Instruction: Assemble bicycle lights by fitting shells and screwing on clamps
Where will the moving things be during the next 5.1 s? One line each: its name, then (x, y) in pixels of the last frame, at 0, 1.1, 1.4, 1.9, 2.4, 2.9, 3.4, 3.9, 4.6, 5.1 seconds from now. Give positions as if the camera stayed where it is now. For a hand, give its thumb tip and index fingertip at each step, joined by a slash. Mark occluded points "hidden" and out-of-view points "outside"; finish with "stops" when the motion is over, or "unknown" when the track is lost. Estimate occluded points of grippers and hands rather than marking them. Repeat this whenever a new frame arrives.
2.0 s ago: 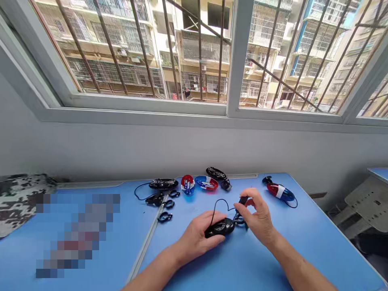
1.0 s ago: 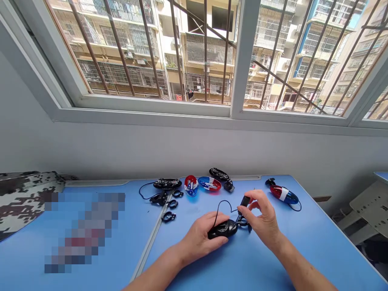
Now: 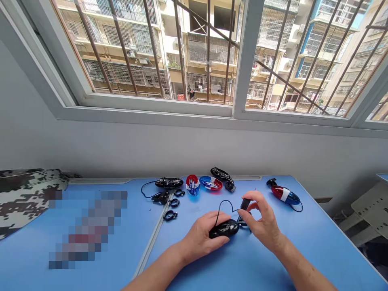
black-handled screwdriver: (244, 206) (245, 206) (246, 204) (253, 201) (262, 191) (268, 218) (272, 223) stops
left hand: (224, 240)/(233, 223) (225, 239)/(234, 225) (225, 239)/(233, 223) (224, 240)/(233, 225) (223, 236)/(232, 221) (225, 235)/(231, 219) (224, 236)/(230, 220) (223, 235)/(230, 220) (219, 235)/(224, 220) (220, 234)/(227, 218)
right hand: (243, 209)/(243, 199) (243, 209)/(242, 197) (246, 207)/(243, 197) (252, 204)/(252, 193) (258, 189)/(259, 188) (274, 221)/(270, 224) (272, 214)/(271, 205) (231, 234)/(227, 219) (230, 229)/(229, 211) (232, 231)/(229, 212)

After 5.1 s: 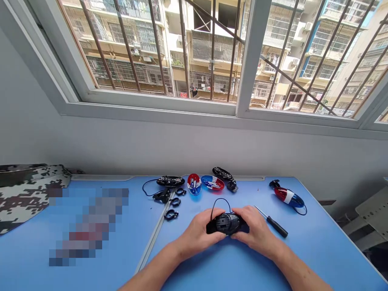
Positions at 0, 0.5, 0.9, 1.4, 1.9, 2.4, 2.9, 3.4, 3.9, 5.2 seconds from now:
black oval bicycle light base with cable: (226, 224) (226, 225) (223, 221) (217, 211) (224, 224) (230, 233) stops
red, white and blue light shell: hidden hidden (236, 232) (227, 233) (247, 214) (254, 175) (247, 181) stops
left hand: (222, 236)/(229, 219) (221, 238)/(229, 221) (219, 233)/(228, 214) (217, 221)/(222, 204) (224, 237)/(231, 220) (227, 249)/(235, 230) (228, 249)/(234, 231) stops
right hand: (234, 233)/(231, 213) (235, 234)/(231, 215) (235, 237)/(231, 217) (236, 245)/(233, 224) (257, 226)/(250, 206) (254, 182)/(257, 178) (249, 186)/(252, 183) (248, 187)/(252, 182) (248, 188)/(251, 182) (257, 179)/(257, 174)

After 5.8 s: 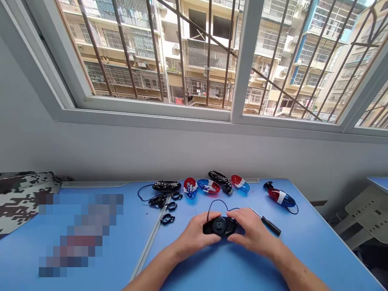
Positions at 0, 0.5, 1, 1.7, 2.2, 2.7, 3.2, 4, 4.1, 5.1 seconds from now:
black oval bicycle light base with cable: (220, 226) (218, 223) (219, 220) (217, 219) (218, 222) (218, 224) (218, 225) (217, 218) (216, 215) (217, 219)
left hand: (217, 239)/(225, 220) (218, 232)/(221, 218) (218, 222)/(222, 215) (217, 211)/(219, 220) (216, 206)/(219, 220) (216, 207)/(216, 222) (211, 238)/(219, 217) (214, 227)/(217, 220) (213, 222)/(217, 220) (215, 228)/(216, 222)
right hand: (228, 238)/(224, 217) (225, 232)/(223, 221) (228, 222)/(223, 222) (234, 219)/(226, 213) (224, 230)/(222, 212) (222, 235)/(223, 220) (226, 233)/(226, 225) (233, 221)/(229, 207) (234, 220)/(232, 202) (233, 221)/(229, 210)

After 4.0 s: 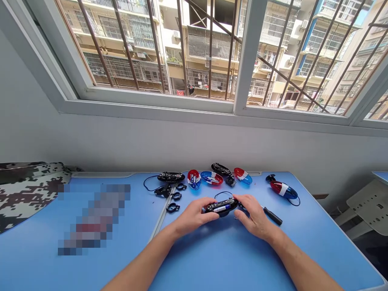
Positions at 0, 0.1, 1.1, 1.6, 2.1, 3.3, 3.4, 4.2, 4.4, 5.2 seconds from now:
left hand: (217, 216)/(220, 210) (216, 211)/(220, 210) (218, 217)/(219, 212) (218, 207)/(217, 205) (216, 212)/(217, 204) (215, 212)/(225, 201) (216, 212)/(225, 201) (216, 214)/(227, 202) (216, 217)/(226, 203) (212, 212)/(221, 202)
right hand: (235, 211)/(232, 198) (236, 210)/(234, 193) (235, 211)/(231, 201) (242, 200)/(238, 196) (235, 219)/(231, 216) (244, 220)/(238, 224) (246, 204)/(240, 205) (242, 178)/(244, 175) (246, 175)/(243, 179) (215, 229)/(204, 223)

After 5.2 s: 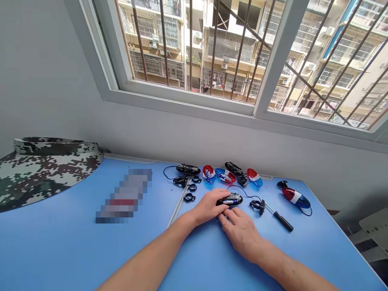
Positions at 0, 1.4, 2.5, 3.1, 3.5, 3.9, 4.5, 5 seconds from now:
black oval bicycle light base with cable: (230, 200) (231, 203) (234, 206) (236, 210) stops
left hand: (225, 206)/(234, 198) (228, 208)/(235, 199) (228, 213)/(239, 201) (228, 218)/(237, 203) (228, 215)/(239, 204) (227, 214)/(238, 202) stops
right hand: (227, 222)/(218, 215) (261, 183)/(256, 181) (253, 181)/(251, 180) (245, 217)/(241, 202) (245, 218)/(241, 205) (244, 217)/(240, 203) (240, 217)/(243, 203) (239, 221)/(241, 206)

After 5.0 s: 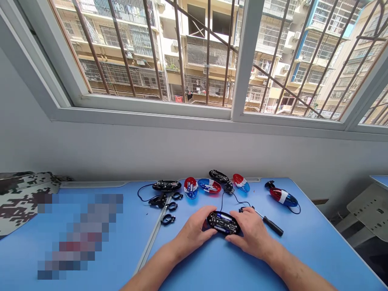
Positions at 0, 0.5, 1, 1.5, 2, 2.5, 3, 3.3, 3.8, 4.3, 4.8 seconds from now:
black oval bicycle light base with cable: (223, 223) (223, 227) (224, 229) (223, 232) (222, 233) (223, 235) (224, 235) (224, 234) (223, 235) (223, 234) (225, 237)
left hand: (212, 230)/(219, 212) (215, 230)/(218, 207) (215, 247)/(221, 205) (220, 252)/(222, 207) (222, 255)/(221, 204) (223, 261)/(222, 204) (222, 259)/(224, 206) (222, 258)/(224, 205) (225, 263)/(222, 208) (225, 260)/(225, 207) (229, 260)/(232, 217)
right hand: (226, 236)/(227, 219) (224, 244)/(226, 222) (229, 253)/(228, 235) (230, 248)/(232, 247) (232, 237)/(226, 221) (234, 227)/(223, 218) (233, 226)/(222, 220) (232, 223)/(222, 220) (231, 223)/(222, 220) (231, 218)/(224, 222) (232, 218)/(225, 222)

